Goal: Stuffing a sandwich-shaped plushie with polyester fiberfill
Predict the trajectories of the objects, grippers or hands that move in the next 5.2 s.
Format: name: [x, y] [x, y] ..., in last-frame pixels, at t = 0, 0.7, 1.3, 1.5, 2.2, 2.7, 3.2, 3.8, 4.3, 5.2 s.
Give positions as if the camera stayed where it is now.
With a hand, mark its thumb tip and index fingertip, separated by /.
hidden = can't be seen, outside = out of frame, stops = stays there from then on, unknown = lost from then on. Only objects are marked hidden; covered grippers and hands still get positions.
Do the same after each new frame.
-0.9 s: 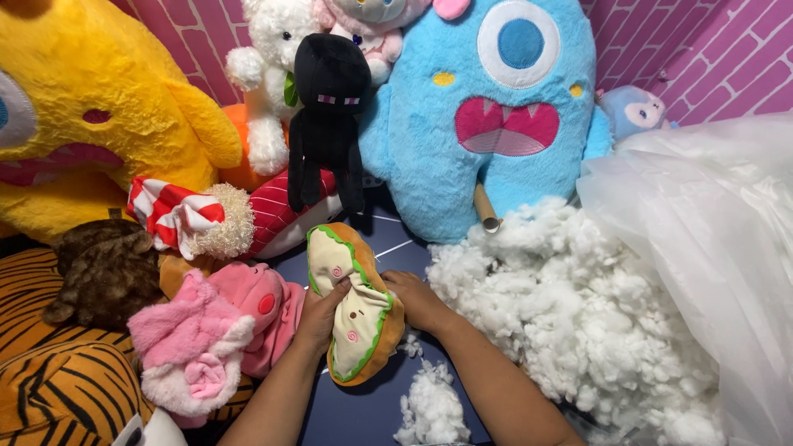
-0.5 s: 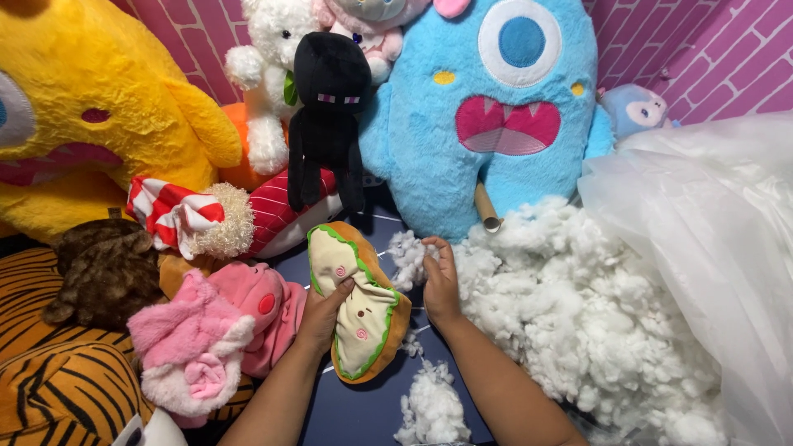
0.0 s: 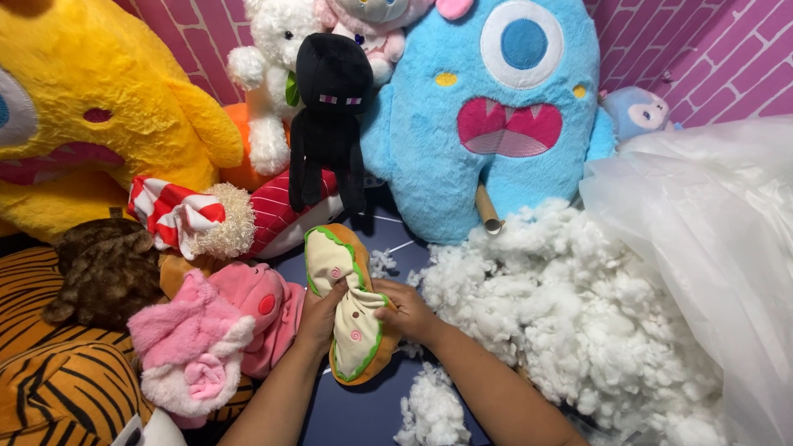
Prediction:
clump of white fiberfill: hidden hidden hidden hidden hidden hidden hidden [444, 257] [397, 250] [406, 262]
left hand: [352, 279]/[336, 259] [358, 278]/[339, 258] [355, 278]/[335, 257] [360, 280]/[338, 260] [350, 273]/[329, 255] [355, 283]/[327, 264] [353, 277]/[323, 259] [357, 276]/[326, 259] [361, 282]/[333, 259] [369, 291]/[338, 260]
right hand: [370, 309]/[355, 294] [375, 286]/[371, 247] [399, 262]/[412, 261] [391, 283]/[370, 282] [370, 298]/[377, 281] [357, 320]/[372, 330] [391, 269]/[396, 249] [428, 282]/[420, 247] [397, 279]/[392, 271] [363, 309]/[389, 324]

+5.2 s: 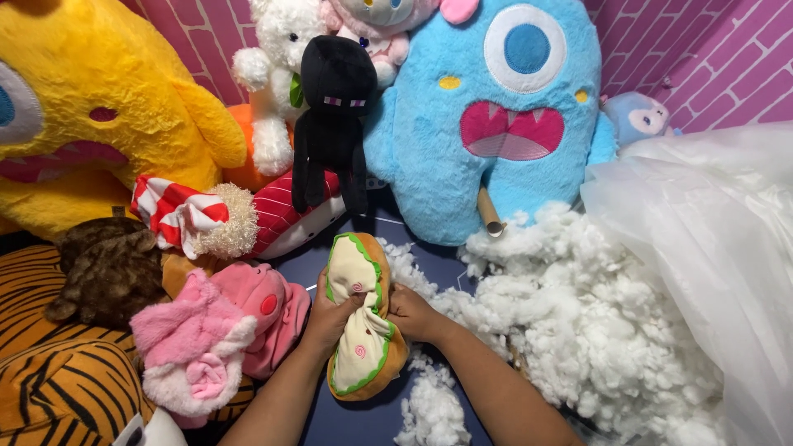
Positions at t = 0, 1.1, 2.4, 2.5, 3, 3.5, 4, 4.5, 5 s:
left hand: [371, 293]/[339, 262] [366, 284]/[334, 260] [362, 282]/[339, 262] [362, 281]/[339, 262] [362, 280]/[337, 262] [371, 295]/[341, 263] [366, 286]/[337, 260] [364, 281]/[340, 258] [359, 280]/[339, 257]
right hand: [364, 312]/[390, 326] [378, 292]/[369, 280] [399, 278]/[407, 266] [402, 273]/[410, 269] [385, 284]/[378, 279] [384, 309]/[395, 325] [374, 301]/[378, 296] [442, 252]/[432, 250] [490, 275]/[490, 266]

